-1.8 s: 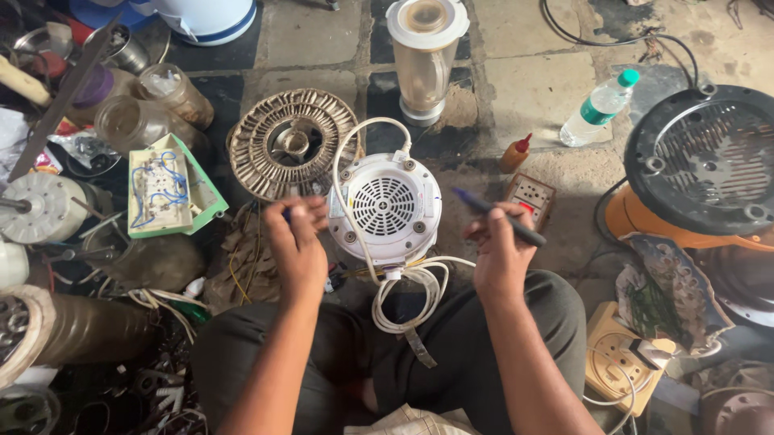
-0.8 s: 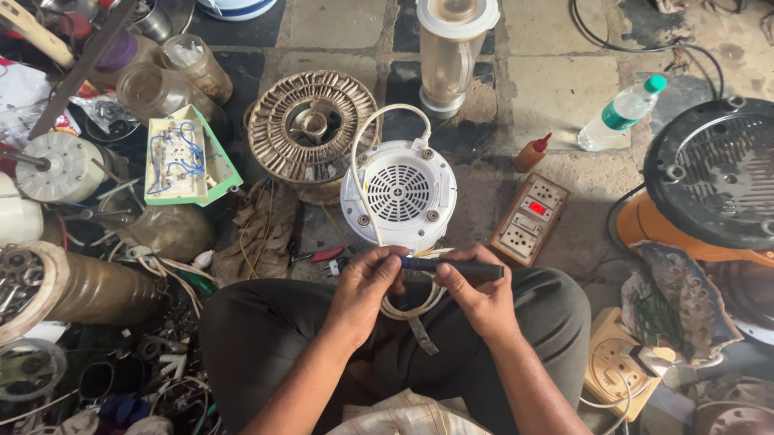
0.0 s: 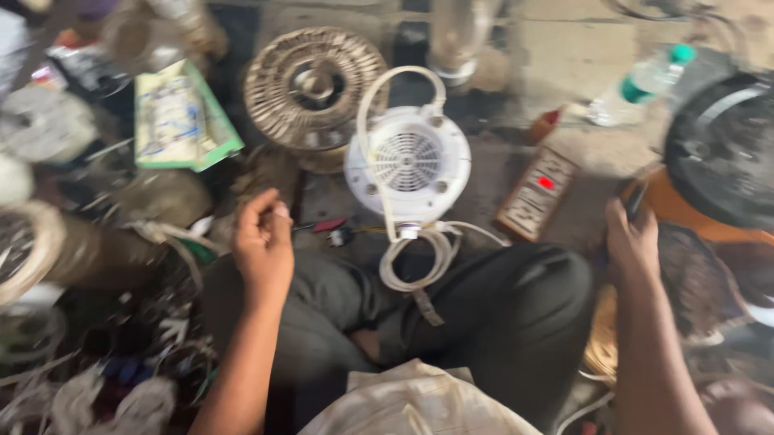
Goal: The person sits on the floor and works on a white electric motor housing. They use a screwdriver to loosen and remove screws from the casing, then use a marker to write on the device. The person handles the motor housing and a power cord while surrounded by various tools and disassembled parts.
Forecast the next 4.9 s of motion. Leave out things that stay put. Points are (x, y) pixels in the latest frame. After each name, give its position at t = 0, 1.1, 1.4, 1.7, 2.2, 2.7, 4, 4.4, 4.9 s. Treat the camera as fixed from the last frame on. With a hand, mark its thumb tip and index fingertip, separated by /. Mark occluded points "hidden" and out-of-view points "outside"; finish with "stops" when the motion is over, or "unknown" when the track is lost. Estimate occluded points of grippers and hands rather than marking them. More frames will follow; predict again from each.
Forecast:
green-handled screwdriver: hidden hidden hidden hidden hidden hidden outside (556, 344) (462, 260)
left hand: (282, 210)/(275, 195) (325, 229)/(323, 221) (328, 221)/(325, 217) (329, 234)/(328, 227) (304, 225)/(301, 222) (318, 226)/(316, 223) (332, 232)/(328, 231) (432, 327)/(431, 300) (450, 280)/(447, 256)
right hand: (611, 204)/(619, 205) (518, 382)/(523, 364) (523, 402)/(530, 375) (529, 355)/(524, 334) (565, 433)/(561, 411) outside outside (501, 395)/(505, 389) (466, 264)/(487, 211)

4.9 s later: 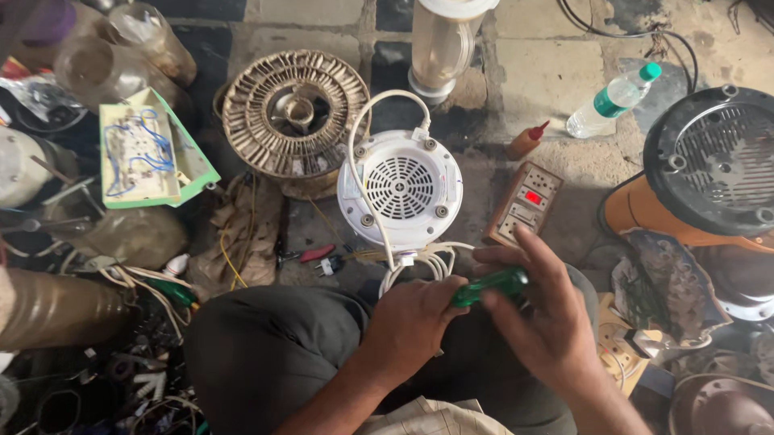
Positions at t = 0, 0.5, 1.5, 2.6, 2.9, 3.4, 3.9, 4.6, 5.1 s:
green-handled screwdriver: (481, 289) (480, 193) (451, 201) (448, 202) (456, 202) (448, 207) (454, 211) (433, 215) (437, 222)
left hand: (466, 309)/(460, 283) (418, 249)/(417, 209) (417, 259)/(413, 213) (413, 261)/(413, 216) (414, 258)/(413, 216) stops
right hand: (490, 294)/(513, 239) (485, 182)/(498, 144) (454, 188)/(456, 152) (461, 166)/(456, 208) (482, 155)/(450, 185) (479, 148)/(447, 173) (480, 152)/(445, 174) (435, 225)/(405, 210) (431, 227)/(431, 201)

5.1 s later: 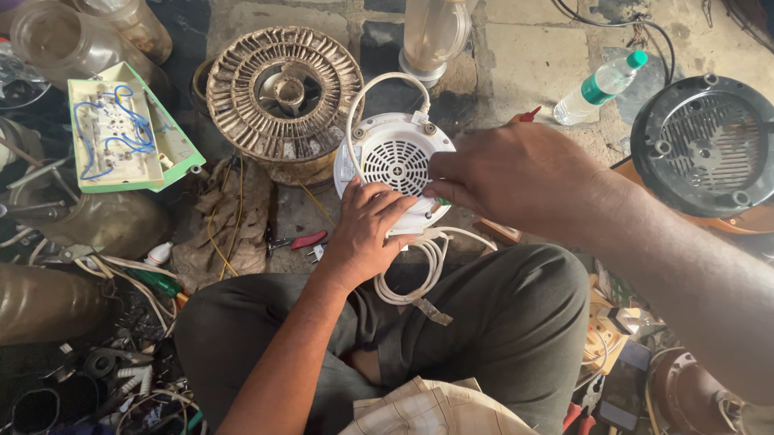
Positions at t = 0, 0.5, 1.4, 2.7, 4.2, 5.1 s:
green-handled screwdriver: (443, 199) (452, 186) (447, 178) (468, 184) (487, 181) (474, 103)
left hand: (413, 241)/(413, 199) (414, 241)/(414, 199) (410, 239)/(410, 198) (409, 239)/(409, 197) (440, 223)/(423, 192) (422, 160)/(440, 127)
right hand: (438, 205)/(435, 178) (441, 205)/(435, 179) (423, 212)/(428, 185) (435, 207)/(441, 177) (450, 202)/(456, 173) (445, 116)/(468, 95)

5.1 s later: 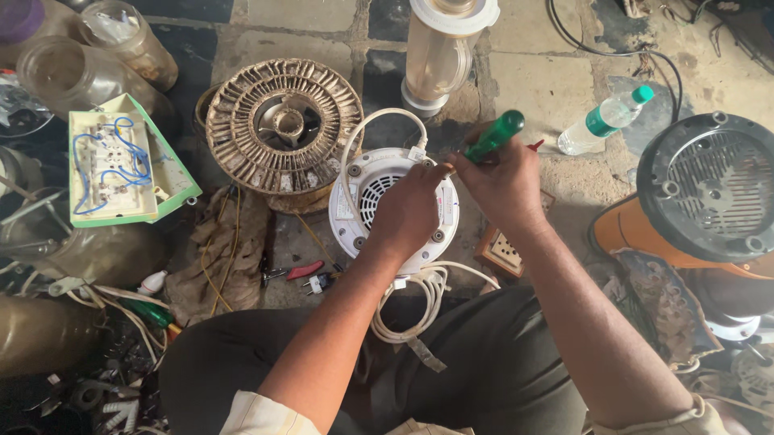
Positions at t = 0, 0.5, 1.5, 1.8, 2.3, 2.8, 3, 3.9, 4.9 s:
green-handled screwdriver: (481, 146) (474, 155) (487, 128) (465, 155) (452, 152) (461, 153) (472, 134) (466, 139) (469, 144)
left hand: (427, 199)/(447, 166) (432, 194)/(440, 176) (455, 176)/(454, 170) (440, 185)/(439, 179) (444, 185)/(440, 177) (443, 190)/(440, 179) (449, 193)/(447, 176) (454, 207)/(450, 169) (455, 208)/(439, 154)
right hand: (452, 158)/(475, 137) (466, 124)/(481, 112) (479, 118)/(476, 100) (437, 175)/(446, 161) (440, 179)/(450, 153) (440, 178)/(448, 163) (448, 173)/(452, 157) (441, 177)/(447, 157) (448, 176)/(456, 156)

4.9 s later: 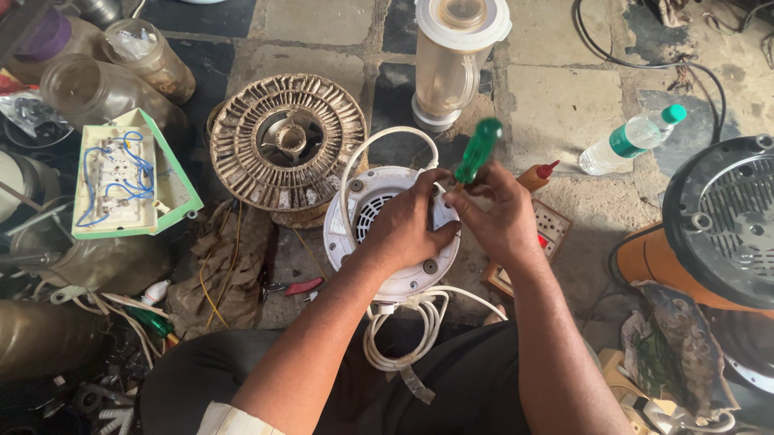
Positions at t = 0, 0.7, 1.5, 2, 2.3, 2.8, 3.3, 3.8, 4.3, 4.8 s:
green-handled screwdriver: (473, 162) (518, 156) (537, 174) (427, 133) (384, 132) (361, 140) (340, 135) (345, 148) (376, 128) (364, 111)
white motor housing with power cord: (392, 231) (392, 231) (393, 230) (388, 236) (377, 235) (377, 234) (382, 237) (383, 237) (382, 236) (397, 233)
left hand: (457, 229)/(441, 171) (456, 229)/(443, 170) (313, 162)/(328, 158) (362, 212)/(346, 179) (354, 212)/(342, 183) (353, 212)/(344, 184) (355, 214)/(344, 185) (355, 210)/(342, 182) (357, 212)/(347, 184) (344, 193)/(344, 181)
right hand: (449, 195)/(459, 175) (475, 182)/(489, 155) (517, 161)/(530, 133) (408, 150)/(431, 112) (365, 148)/(387, 113) (339, 148)/(376, 79) (343, 69)/(342, 104) (336, 104)/(343, 94) (358, 163)/(365, 143) (373, 157)/(371, 144)

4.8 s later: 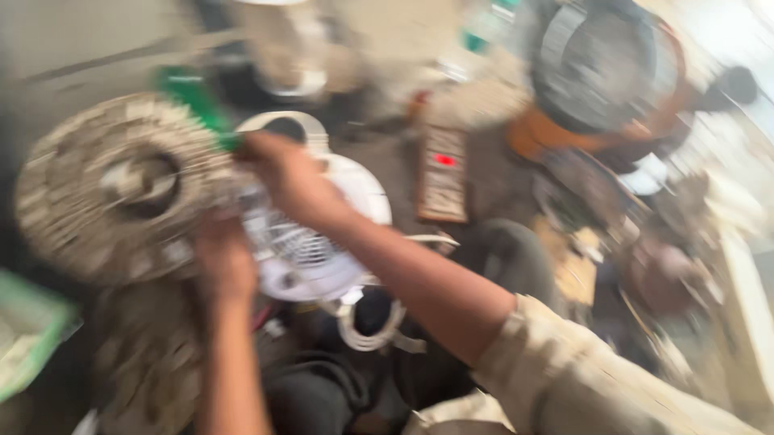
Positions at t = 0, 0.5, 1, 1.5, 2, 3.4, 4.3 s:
green-handled screwdriver: (208, 118) (217, 118) (226, 118) (235, 117) (258, 140) (276, 107) (283, 235)
white motor housing with power cord: (312, 230) (310, 230) (310, 230) (324, 231) (300, 247) (302, 248) (278, 267)
left hand: (234, 218)/(228, 206) (214, 220)/(223, 206) (218, 215)/(221, 190) (250, 202)/(251, 180) (246, 207)/(261, 187) (236, 204)/(243, 188) (180, 213)/(197, 193)
right hand: (247, 165)/(237, 152) (230, 182)/(231, 165) (233, 185)/(233, 168) (253, 176)/(250, 159) (250, 187)/(243, 166) (258, 168)/(251, 124) (263, 280)/(249, 245)

